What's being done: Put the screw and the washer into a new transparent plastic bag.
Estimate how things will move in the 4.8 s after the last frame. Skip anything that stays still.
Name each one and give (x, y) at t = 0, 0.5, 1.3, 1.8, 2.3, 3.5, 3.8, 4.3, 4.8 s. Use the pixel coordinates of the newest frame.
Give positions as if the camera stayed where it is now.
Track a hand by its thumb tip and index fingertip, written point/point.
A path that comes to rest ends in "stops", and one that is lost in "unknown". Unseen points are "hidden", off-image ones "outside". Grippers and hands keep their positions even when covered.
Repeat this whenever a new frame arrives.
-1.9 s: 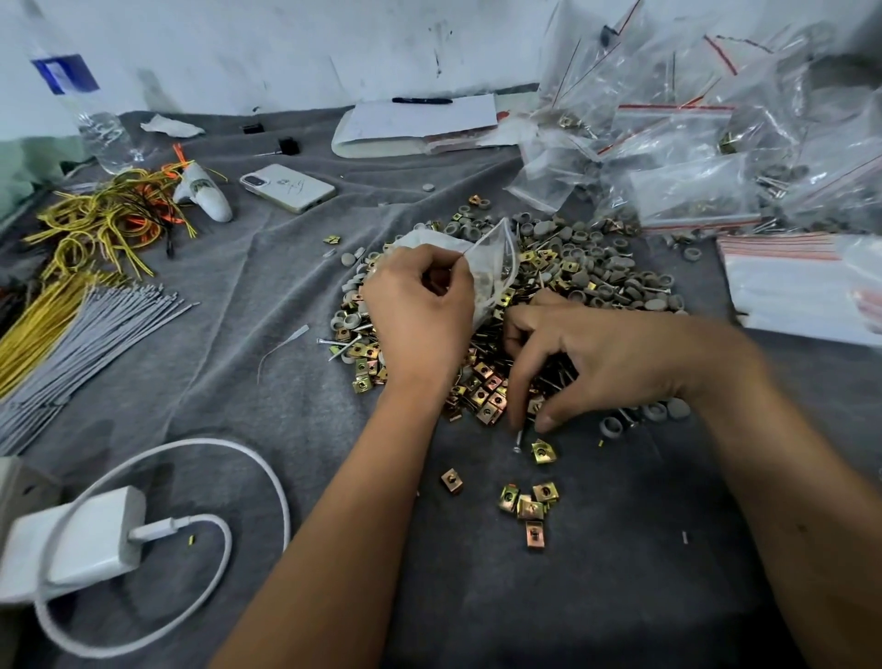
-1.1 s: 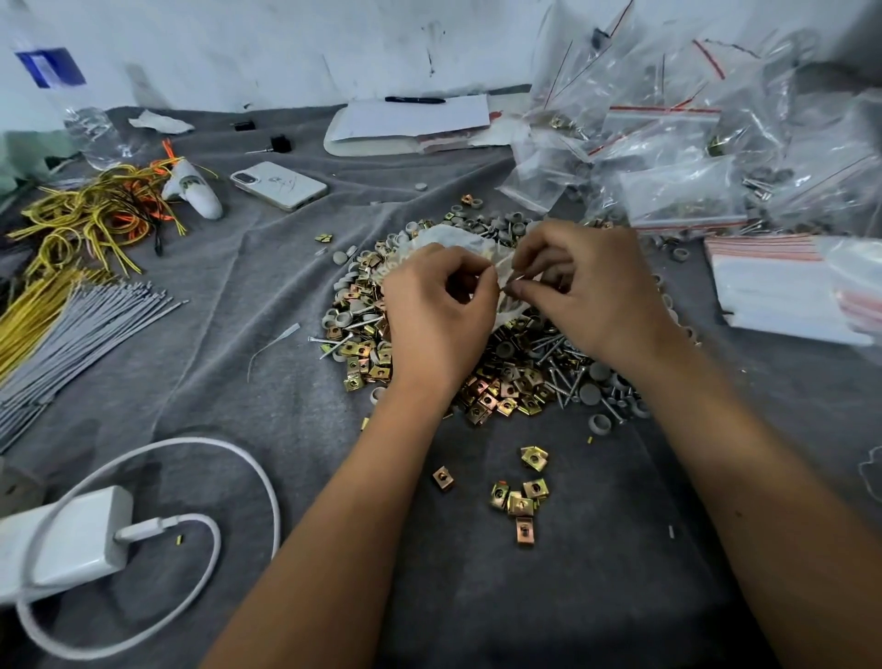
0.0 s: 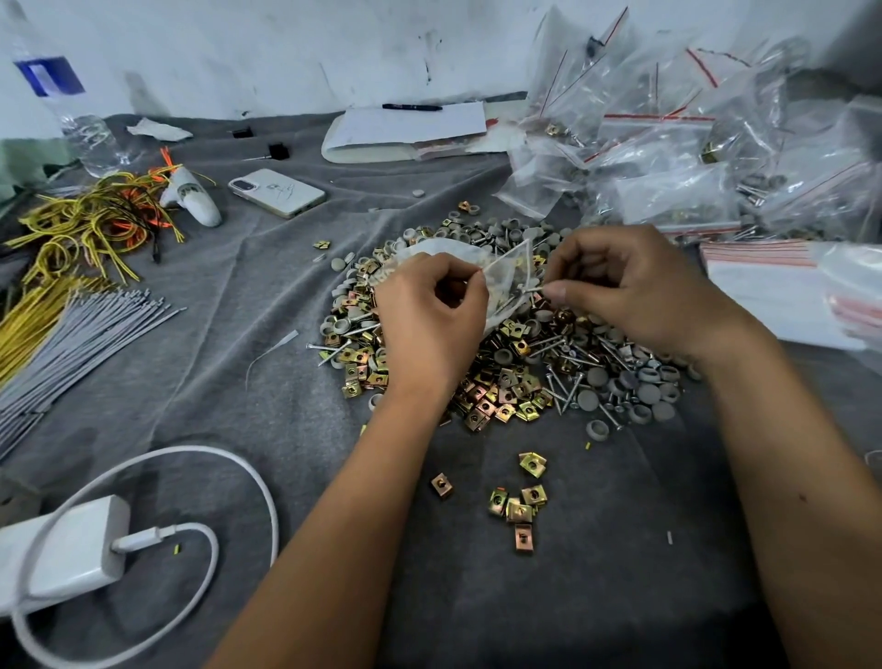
clear zip bag of screws and washers: (485, 277) (490, 279) (489, 279) (492, 279) (521, 278) (536, 291) stops
left hand: (475, 276)/(479, 281) (484, 277)/(487, 286) (473, 271)/(481, 277) (497, 281)/(499, 288) (520, 288)/(521, 295) (524, 290)/(526, 298) (523, 292)/(524, 300) (523, 291)/(528, 297) (511, 279)/(510, 294)
right hand: (545, 293)/(546, 287) (522, 290)/(533, 279) (531, 350)/(537, 353) (521, 298)/(518, 282) (560, 289)/(568, 281) (579, 370)/(572, 356) (575, 412)/(578, 395) (553, 316)/(545, 310) (554, 290)/(555, 281)

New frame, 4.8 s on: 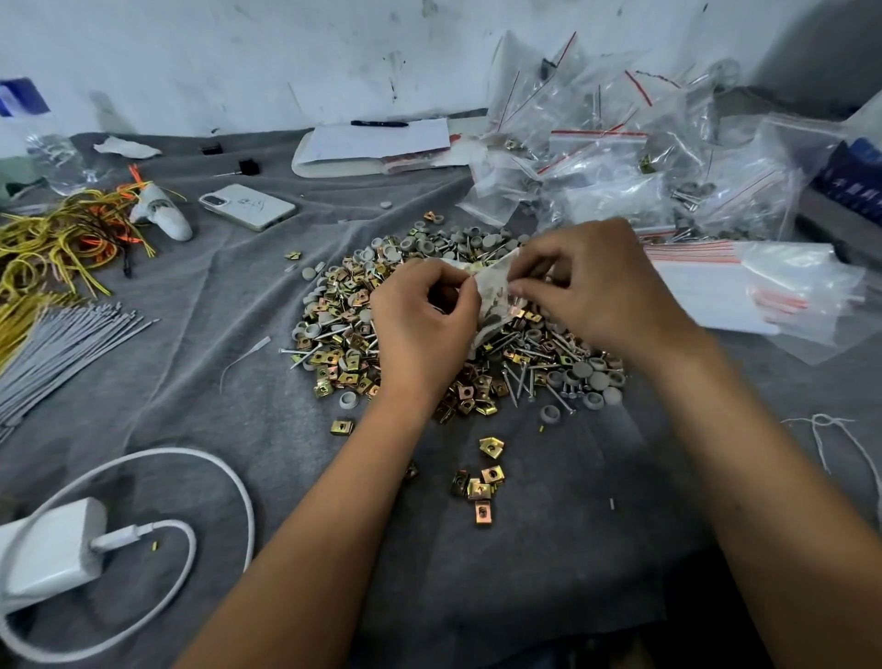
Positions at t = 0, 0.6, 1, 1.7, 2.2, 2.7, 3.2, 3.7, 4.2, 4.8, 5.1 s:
clear zip bag of screws and washers: (489, 291) (496, 295) (496, 296) (501, 297) stops
left hand: (468, 281)/(467, 294) (472, 286)/(474, 299) (473, 286)/(475, 299) (477, 284)/(479, 297) stops
right hand: (505, 290)/(506, 281) (542, 419)/(544, 405) (561, 409)/(559, 396) (538, 307)/(545, 293) (584, 410)/(595, 376) (566, 332)/(562, 332) (562, 325)/(560, 328) (548, 355)/(534, 360) (574, 381)/(570, 350) (574, 357)/(582, 344) (556, 340)/(564, 330)

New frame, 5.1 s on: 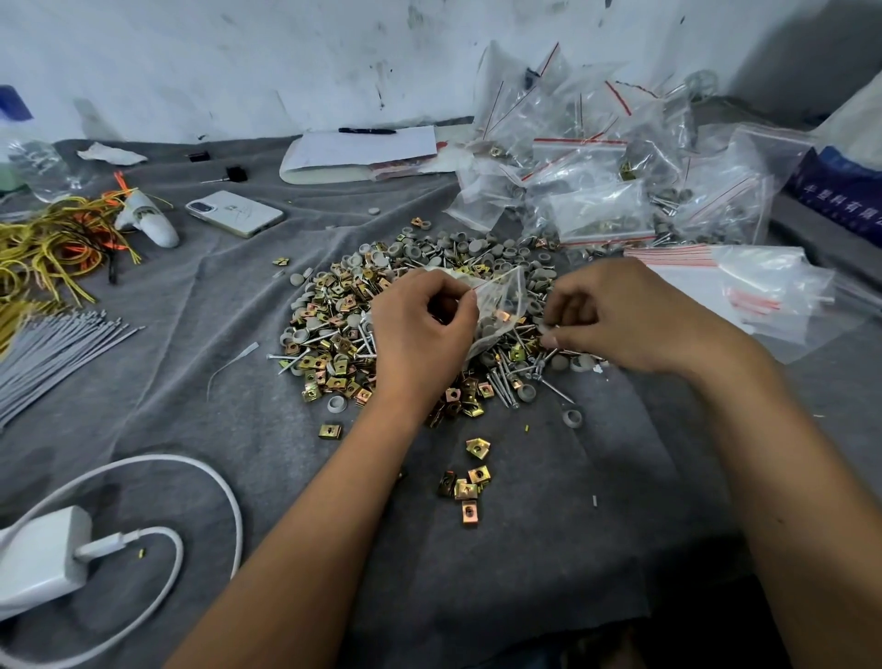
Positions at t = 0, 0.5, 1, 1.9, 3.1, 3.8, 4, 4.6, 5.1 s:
left hand: (468, 292)/(468, 305) (467, 292)/(467, 305) (465, 291)/(464, 305) (462, 290)/(463, 304) (472, 294)/(474, 297) (482, 302)/(487, 281) (484, 307)/(487, 286) (482, 304)/(476, 291) (484, 299)/(476, 286)
right hand: (540, 342)/(548, 332) (519, 302)/(527, 300) (526, 386)/(521, 383) (537, 362)/(525, 338) (506, 302)/(480, 306) (488, 289)/(501, 282) (486, 292)/(503, 286) (501, 293)/(500, 288) (496, 271)/(495, 290)

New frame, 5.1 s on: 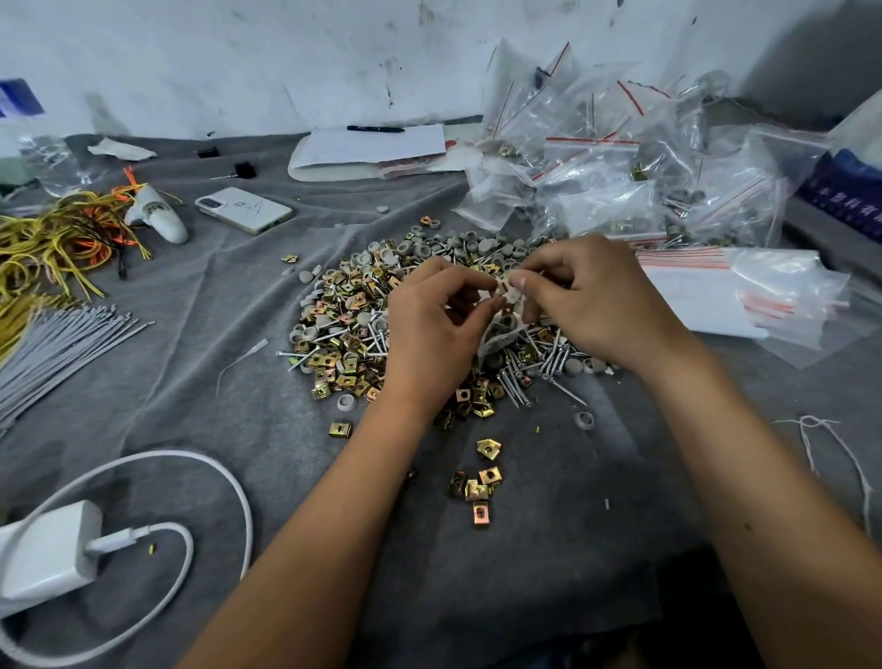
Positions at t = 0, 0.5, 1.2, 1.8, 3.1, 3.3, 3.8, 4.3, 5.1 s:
clear zip bag of screws and washers: (499, 314) (498, 307) (481, 294) (480, 295) (496, 307) (500, 311) (489, 302) (487, 295) (486, 293)
left hand: (495, 299)/(488, 286) (491, 292)/(480, 280) (458, 278)/(458, 278) (457, 278)/(457, 281) (476, 292)/(485, 280) (475, 308)/(493, 290) (467, 293)/(474, 281) (455, 290)/(464, 279) (453, 289)/(462, 278)
right hand: (509, 271)/(508, 290) (511, 282)/(511, 279) (526, 362)/(517, 346) (544, 300)/(540, 303) (519, 267)/(513, 270) (522, 256)/(514, 276) (492, 309)/(502, 290) (514, 377)/(527, 381) (522, 327)/(504, 329)

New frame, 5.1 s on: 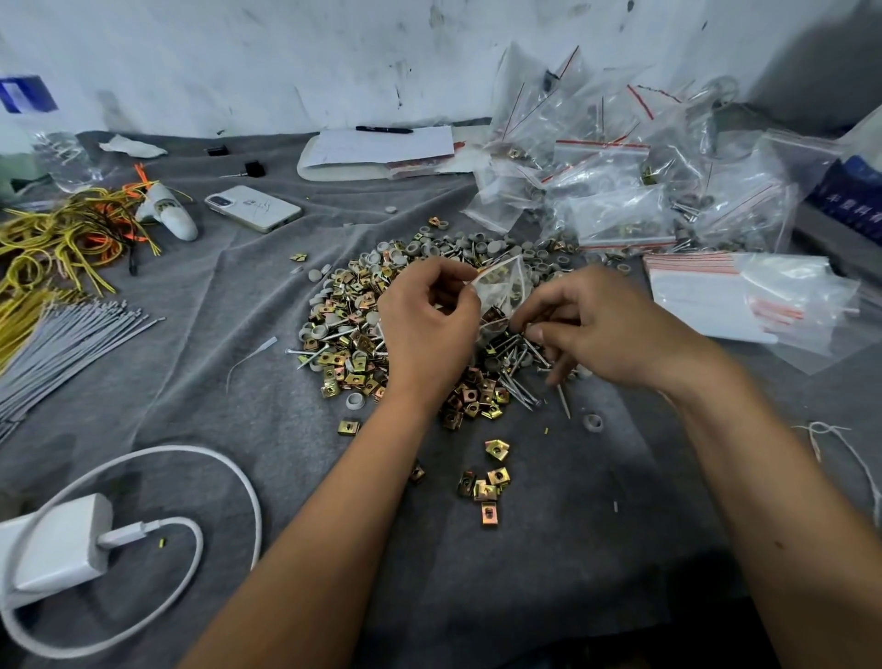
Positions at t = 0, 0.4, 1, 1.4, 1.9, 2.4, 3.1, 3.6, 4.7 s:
clear zip bag of screws and washers: (496, 294) (501, 306) (470, 305) (482, 282) (469, 283) (479, 319) (481, 362) (490, 359) (484, 366)
left hand: (463, 290)/(472, 279) (481, 293)/(486, 283) (466, 260)/(475, 241) (414, 244)/(447, 270) (419, 276)/(431, 278) (423, 273)/(424, 289) (472, 306)/(459, 315) (461, 288)/(456, 305) (459, 284)/(459, 296)
right hand: (532, 328)/(513, 330) (515, 299)/(513, 288) (488, 314)/(476, 271) (497, 239)/(498, 233) (483, 292)/(484, 296) (517, 238)/(510, 264) (471, 290)/(475, 296) (479, 287)/(478, 283) (469, 300)/(471, 298)

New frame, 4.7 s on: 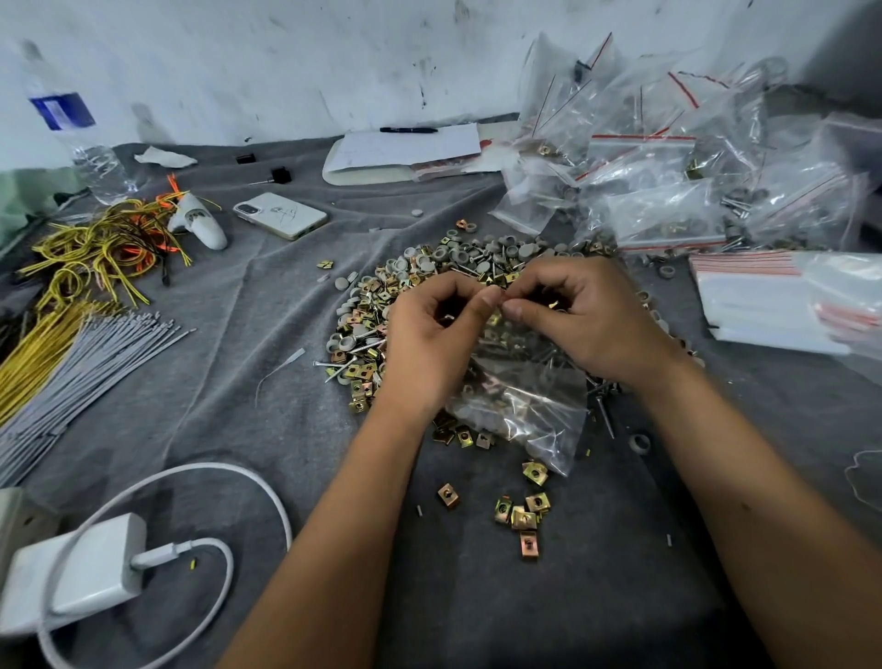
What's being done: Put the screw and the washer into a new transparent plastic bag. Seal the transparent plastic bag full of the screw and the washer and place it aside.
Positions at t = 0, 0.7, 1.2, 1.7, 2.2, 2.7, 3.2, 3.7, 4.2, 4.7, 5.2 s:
clear zip bag of screws and washers: (520, 382) (510, 375) (505, 370) (491, 351) (496, 337) (554, 162) (656, 198) (689, 210) (689, 210) (689, 210) hidden
empty clear plastic bag: (843, 306) (843, 306) (843, 306) (843, 306) (843, 306) (843, 306) (843, 306) outside (830, 293) (788, 244) (703, 213)
stack of red-striped zip bags: (757, 301) (757, 301) (757, 301) (757, 301) (757, 301) (757, 301) (757, 301) (757, 301) (717, 341) (758, 336) (758, 336)
left hand: (492, 293)/(491, 307) (478, 290)/(478, 297) (482, 292)/(483, 293) (456, 279)/(457, 281) (471, 282)/(467, 282) (537, 216)/(532, 218) (674, 246)/(665, 221) (752, 288)/(747, 280) (823, 330)/(804, 279) (726, 228)/(740, 223) (646, 174)/(646, 196)
right hand: (503, 310)/(505, 309) (506, 307)/(506, 309) (506, 308)/(506, 308) (523, 287)/(522, 281) (541, 259)/(540, 271) (579, 222)/(577, 237) (759, 231)/(775, 230) (739, 333)/(740, 298) outside (800, 272)/(822, 267) (722, 207)/(718, 210)

